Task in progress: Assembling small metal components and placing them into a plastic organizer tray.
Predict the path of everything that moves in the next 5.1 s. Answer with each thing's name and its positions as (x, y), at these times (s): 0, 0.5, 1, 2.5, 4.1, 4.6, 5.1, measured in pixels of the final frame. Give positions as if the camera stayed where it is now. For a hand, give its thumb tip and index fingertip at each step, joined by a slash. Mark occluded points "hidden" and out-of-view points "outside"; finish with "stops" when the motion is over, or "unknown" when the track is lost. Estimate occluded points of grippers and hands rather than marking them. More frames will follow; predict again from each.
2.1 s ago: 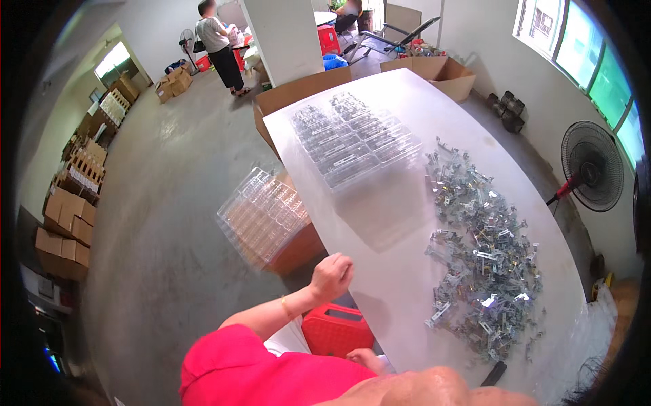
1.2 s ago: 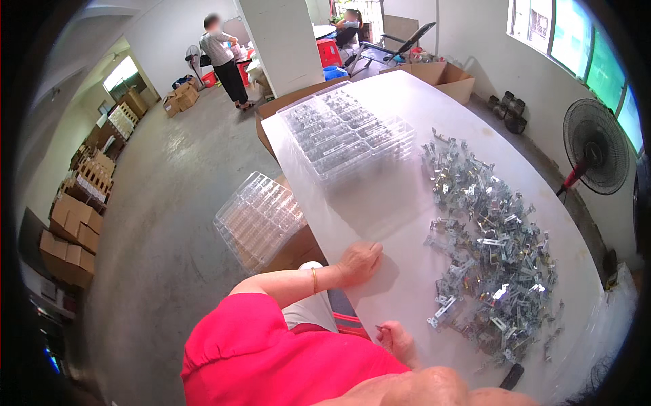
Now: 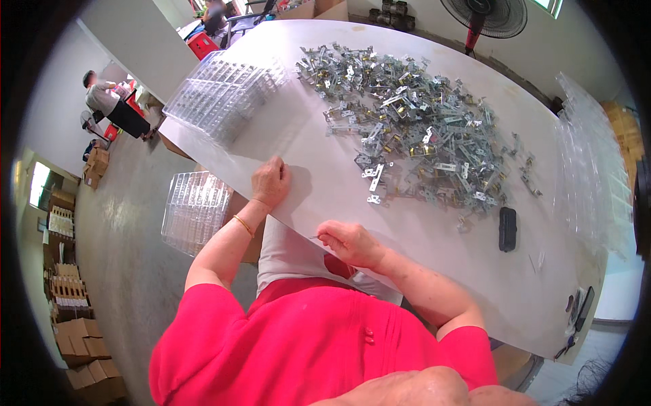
thin metal pin tool: (315, 238) (328, 224) (334, 192) (358, 147) stops
left hand: (285, 166)/(280, 169) (295, 168)/(291, 169) (357, 147)/(354, 136) (349, 140)/(348, 144) (345, 137)/(347, 147) (346, 141)/(345, 147) (348, 152)/(346, 155)
right hand: (323, 238)/(321, 234) (335, 227)/(332, 225) (336, 197)/(335, 197) (357, 154)/(361, 154) (362, 158)/(363, 161) (360, 158)/(364, 161) (367, 155)/(359, 157)

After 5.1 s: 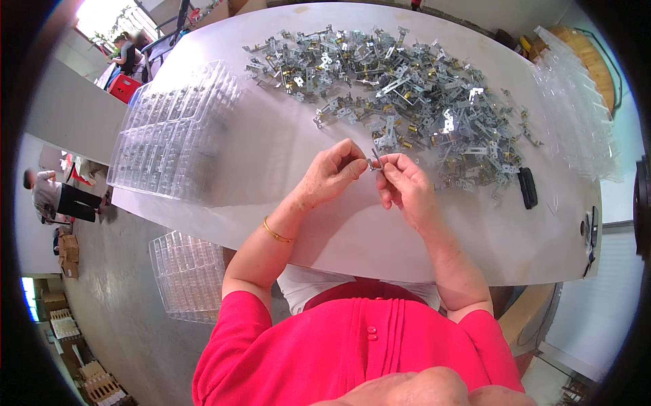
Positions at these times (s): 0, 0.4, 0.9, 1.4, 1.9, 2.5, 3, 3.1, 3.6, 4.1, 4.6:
thin metal pin tool: (375, 155) (385, 162) (380, 162) (390, 155) (376, 163) (374, 161) (384, 159) (382, 161) (376, 160) (376, 161) (383, 154)
small metal bracket assembly: (368, 163) (374, 185) (362, 170) (363, 154) (361, 163) (362, 168) (361, 159) (358, 157) (362, 164) (364, 181) (370, 167)
left hand: (364, 163)/(360, 166) (376, 182)/(370, 185) (358, 149)/(372, 163) (352, 149)/(369, 147) (363, 157)/(361, 175) (371, 171)/(362, 180) (366, 163)/(358, 179) (356, 151)/(352, 171) (362, 160)/(355, 175) (375, 189)/(368, 185) (371, 172)/(367, 167)
right hand: (389, 161)/(379, 165) (392, 164)/(392, 169) (388, 169)/(389, 166) (398, 160)/(395, 160) (380, 171)/(383, 172) (378, 173)/(382, 166) (393, 162)/(394, 165) (387, 164)/(388, 167) (383, 167)/(385, 169) (382, 170)/(379, 167) (389, 163)/(385, 163)

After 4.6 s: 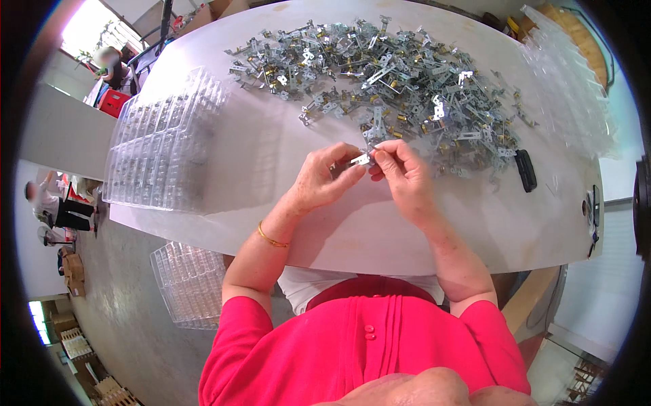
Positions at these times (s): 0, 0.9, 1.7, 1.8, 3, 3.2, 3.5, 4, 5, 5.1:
thin metal pin tool: (371, 146) (370, 158) (328, 190) (333, 188) (342, 183) (345, 181) (345, 182) (330, 213) (322, 222) (323, 221)
small metal bracket assembly: (359, 160) (360, 156) (320, 154) (322, 151) hidden hidden (163, 155) hidden hidden hidden
left hand: (361, 166)/(356, 160) (360, 166)/(355, 150) (324, 156)/(320, 154) (325, 153)/(322, 147) (166, 160)/(164, 160) (173, 159)/(172, 158) (180, 153)/(176, 154) (275, 139)/(272, 139) (381, 121)/(363, 126) (380, 122)/(364, 126)
right hand: (378, 155)/(374, 155) (376, 160)/(378, 160) (342, 196)/(345, 191) (342, 196)/(346, 192) (350, 187)/(353, 186) (352, 186)/(354, 184) (351, 184)/(355, 184) (340, 214)/(340, 212) (334, 224)/(336, 221) (335, 223)/(336, 220)

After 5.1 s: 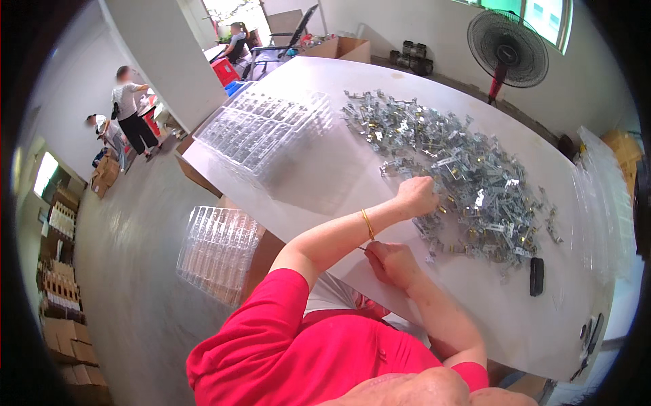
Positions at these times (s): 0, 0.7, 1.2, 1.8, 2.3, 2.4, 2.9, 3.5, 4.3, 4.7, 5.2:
thin metal pin tool: (362, 249) (364, 246) (370, 246) (380, 242) (405, 213) (410, 213) (400, 178) (401, 181) (411, 182) (403, 191) (394, 192)
small metal bracket with brass fitting: hidden hidden hidden (421, 178) (388, 183) (386, 186) (382, 182) (382, 179) (396, 198) (385, 177) (380, 170)
left hand: (436, 198)/(423, 196) (427, 194)/(414, 192) (428, 198)/(418, 193) (418, 183)/(412, 188) (385, 171)/(391, 175) (384, 173)/(389, 175) (380, 179)/(383, 181) (380, 181)/(382, 182) (400, 197)/(392, 195) (388, 177)/(386, 184) (376, 167)/(375, 174)
right hand: (370, 254)/(372, 252) (372, 252)/(373, 250) (376, 251)/(377, 248) (383, 247)/(383, 244) (405, 221)/(407, 220) (410, 219)/(412, 219) (403, 185)/(403, 190) (401, 188)/(403, 191) (411, 190)/(412, 188) (405, 199)/(405, 195) (396, 198)/(395, 196)

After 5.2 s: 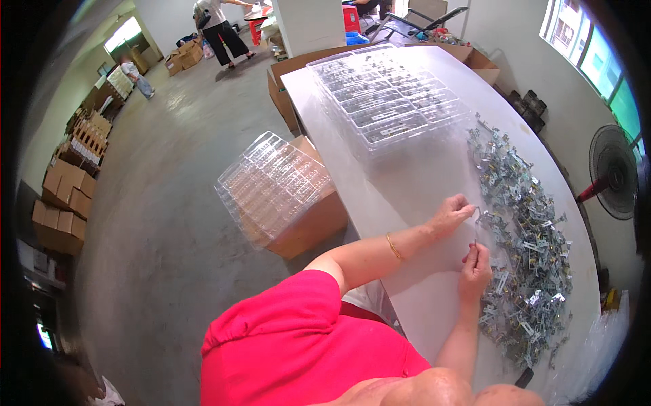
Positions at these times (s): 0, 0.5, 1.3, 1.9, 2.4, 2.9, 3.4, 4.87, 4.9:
small metal bracket with brass fitting: (474, 212) (473, 210) (482, 213) (480, 214) (479, 210) (471, 201) (467, 199) (465, 217) (464, 217)

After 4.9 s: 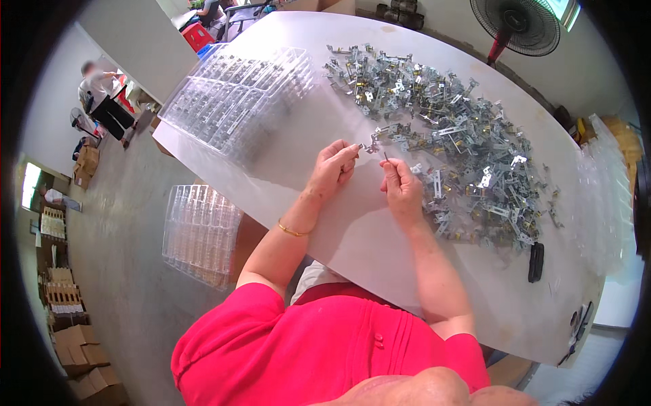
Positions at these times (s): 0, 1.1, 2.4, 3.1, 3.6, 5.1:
thin metal pin tool: (387, 156) (392, 162) (389, 163) (417, 164) hidden (394, 161)
small metal bracket with brass fitting: (359, 148) (383, 162) (386, 159) (401, 152) (378, 151) (382, 154)
left hand: (355, 146)/(354, 155) (375, 160)/(370, 165) (387, 157)/(379, 165) (382, 154)/(399, 146) (374, 136)/(382, 147) (380, 150)/(377, 163)
right hand: (386, 165)/(385, 165) (397, 169)/(384, 163) (396, 174)/(393, 173) (431, 161)/(422, 157) (415, 165)/(410, 162) (396, 168)/(397, 166)

